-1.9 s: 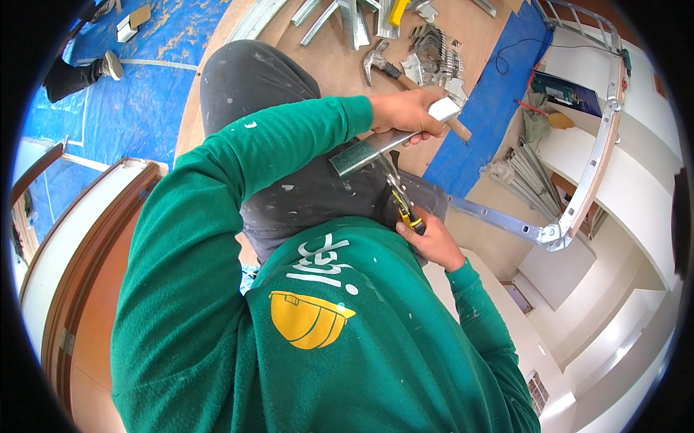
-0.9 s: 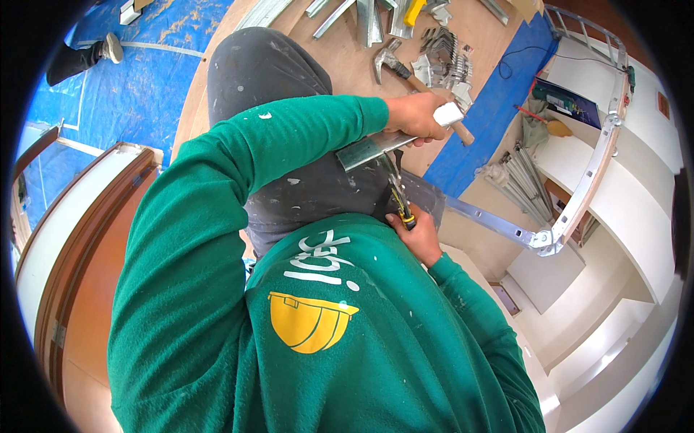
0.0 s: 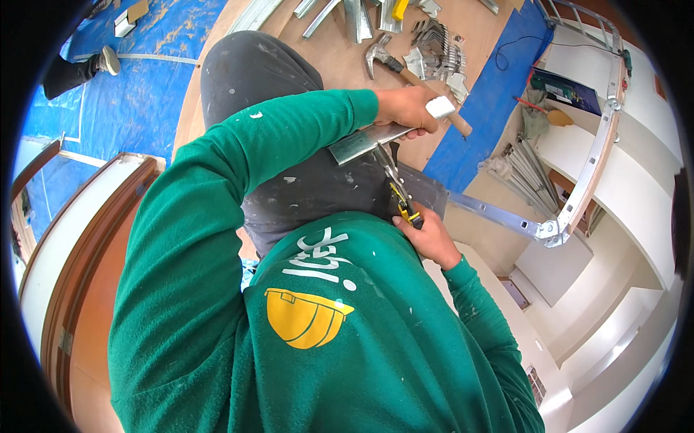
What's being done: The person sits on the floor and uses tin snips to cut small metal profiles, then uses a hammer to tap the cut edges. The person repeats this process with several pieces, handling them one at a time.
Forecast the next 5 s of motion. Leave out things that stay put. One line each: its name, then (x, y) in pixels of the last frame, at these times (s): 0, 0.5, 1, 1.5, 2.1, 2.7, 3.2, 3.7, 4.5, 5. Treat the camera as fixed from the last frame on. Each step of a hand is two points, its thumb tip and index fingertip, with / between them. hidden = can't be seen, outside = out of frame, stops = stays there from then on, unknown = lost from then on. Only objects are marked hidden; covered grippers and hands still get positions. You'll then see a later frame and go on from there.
short galvanized metal profile: (391, 130) (390, 128) (388, 128) (387, 97) (389, 70) (387, 66) (378, 151) (415, 162) (436, 163) (409, 150)
yellow-handled tin snips: (400, 195) (398, 191) (396, 189) (417, 178) (398, 115) (398, 115) (389, 96) stops
left hand: (433, 132)/(436, 120) (429, 128)/(438, 110) (425, 124)/(433, 105) (433, 88)/(429, 78) (434, 40)/(418, 39) (402, 22)/(398, 26) (426, 111)/(434, 125) (429, 135)/(440, 152) (431, 163)/(418, 131) (405, 152)/(389, 132)
right hand: (394, 219)/(404, 214) (390, 211)/(402, 206) (386, 208)/(399, 204) (419, 207)/(426, 179) (389, 132)/(420, 108) (386, 133)/(419, 110) (431, 171)/(461, 145) (451, 182)/(456, 173) (454, 172)/(452, 170) (425, 156)/(427, 157)

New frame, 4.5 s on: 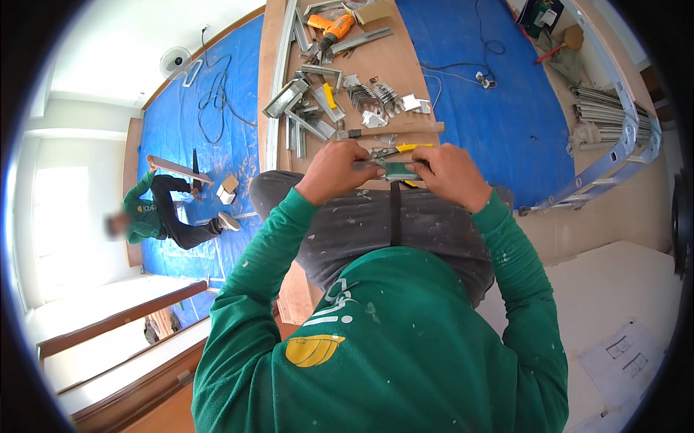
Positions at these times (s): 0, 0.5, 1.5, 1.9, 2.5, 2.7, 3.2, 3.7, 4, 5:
short galvanized metal profile: (393, 170) (394, 179) (392, 172) (406, 188) (402, 193) (402, 192) (401, 192) (400, 188) (373, 151) (364, 162)
left hand: (381, 173)/(364, 162) (386, 182)/(373, 177) (368, 185)/(364, 182) (383, 196)/(382, 191) (384, 201)/(382, 195) (381, 201)/(380, 193) (383, 201)/(382, 192) (376, 195)/(375, 187) (327, 148)/(325, 133) (362, 151)/(376, 152)
right hand: (411, 165)/(420, 164) (410, 173)/(420, 173) (427, 168)/(428, 153) (426, 199)/(425, 177) (423, 195)/(429, 191) (421, 196)/(430, 192) (421, 195)/(431, 191) (413, 191)/(422, 187) (398, 167)/(404, 172) (369, 190)/(361, 192)

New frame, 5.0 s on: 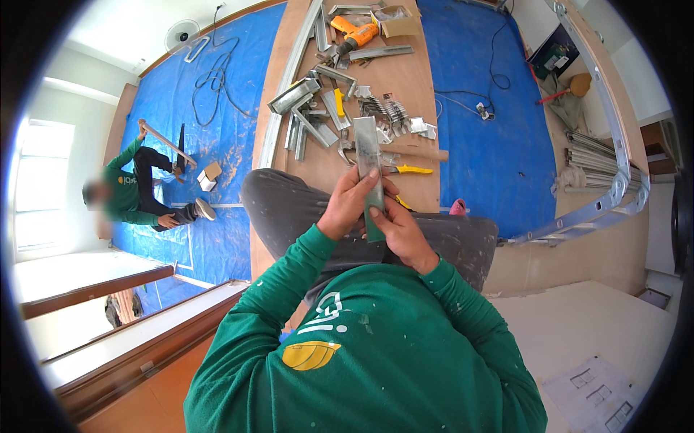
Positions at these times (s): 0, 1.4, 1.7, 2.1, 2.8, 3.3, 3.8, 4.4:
short galvanized metal profile: (371, 179) (330, 190) (320, 189) (307, 177) (315, 193) (310, 177) stops
claw hammer with wooden handle: (390, 149) (392, 153) (388, 152) (367, 146) (355, 171) (378, 156) (394, 154) (382, 154)
left hand: (372, 168)/(383, 171) (340, 184)/(338, 180) (330, 183)/(330, 178) (317, 173)/(316, 168) (325, 177)/(319, 172) (327, 177)/(320, 170) (327, 178)/(318, 175) (329, 185)/(321, 176)
right hand: (372, 208)/(361, 208) (393, 155)/(397, 146) (388, 162)/(398, 166) (370, 161)/(376, 169) (369, 175)/(379, 173) (390, 171)/(395, 187) (388, 179)/(398, 185) (387, 179)/(396, 178)

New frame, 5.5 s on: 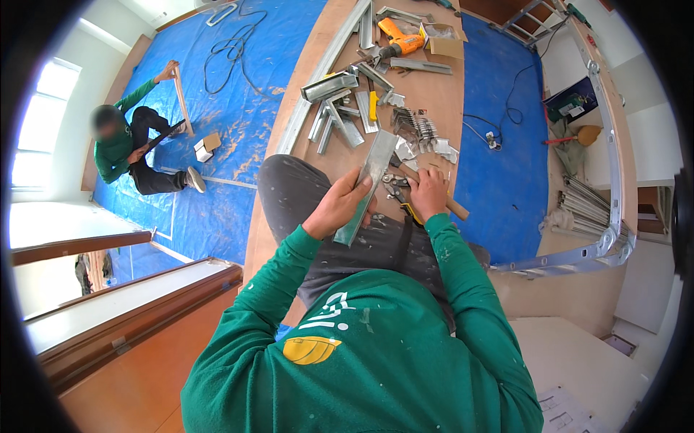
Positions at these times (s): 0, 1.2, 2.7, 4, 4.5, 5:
short galvanized metal profile: (365, 188) (403, 161) (426, 160) (402, 261) (401, 252) (408, 211)
left hand: (371, 177)/(377, 183) (395, 170)/(383, 172) (414, 173)/(423, 150) (391, 267)/(407, 251) (390, 261)/(405, 248) (400, 221)/(417, 210)
right hand: (411, 180)/(419, 174) (411, 160)/(426, 152) (417, 184)/(437, 148) (393, 279)/(408, 223) (388, 253)/(399, 221) (398, 204)/(410, 176)

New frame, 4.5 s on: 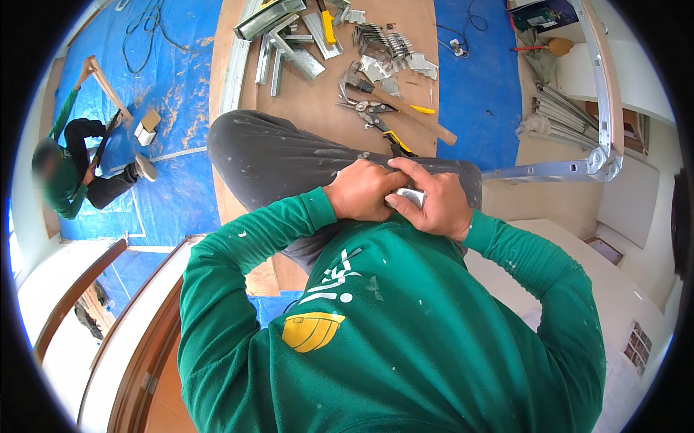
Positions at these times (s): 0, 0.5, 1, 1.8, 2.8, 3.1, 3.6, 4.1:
short galvanized metal profile: (400, 196) (400, 147) (379, 131) (388, 87) (375, 75) (372, 69) (357, 58) (352, 59)
left hand: (387, 205)/(402, 188) (390, 158)/(409, 142) (378, 147)/(391, 127) (384, 109)/(386, 96) (397, 90)/(385, 94) (394, 88)/(381, 93) (369, 50)/(380, 56) (366, 49)/(370, 53)
right hand: (388, 203)/(392, 162) (392, 145)/(398, 107) (366, 137)/(369, 86) (393, 34)/(384, 35) (401, 61)/(402, 60) (392, 53)/(399, 54) (394, 56)/(403, 44) (397, 115)/(401, 104)

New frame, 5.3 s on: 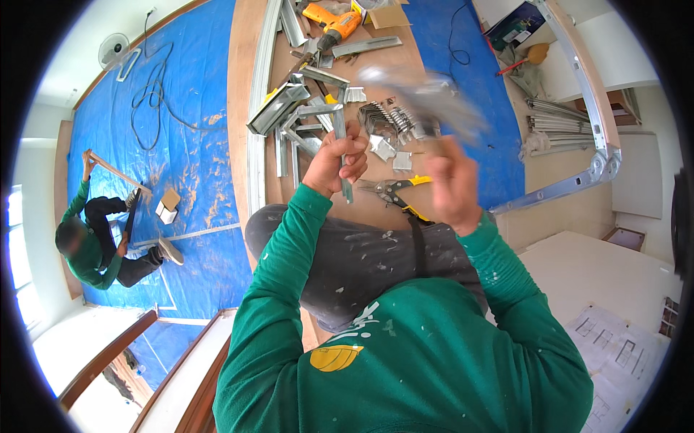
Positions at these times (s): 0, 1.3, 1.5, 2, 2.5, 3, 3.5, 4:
short galvanized metal profile: (340, 136) (342, 150) (348, 147) (341, 147) (348, 153) (347, 157) (345, 142) (347, 148)
claw hammer with wooden handle: (434, 135) (455, 134) (424, 156) (406, 153) (411, 152) (419, 156) (436, 134) (443, 151)
left hand: (359, 144)/(346, 139) (363, 155)/(349, 150) (366, 162)/(353, 155) (364, 163)/(350, 155) (368, 167)/(354, 158) (362, 160)/(348, 157) (359, 159)/(348, 153) (363, 166)/(352, 160)
right hand: (431, 157)/(427, 157) (461, 148)/(453, 159) (441, 171)/(434, 170) (426, 171)/(427, 170) (429, 167)/(430, 167) (433, 169)/(436, 172) (444, 161)/(440, 170) (444, 168)/(441, 184)

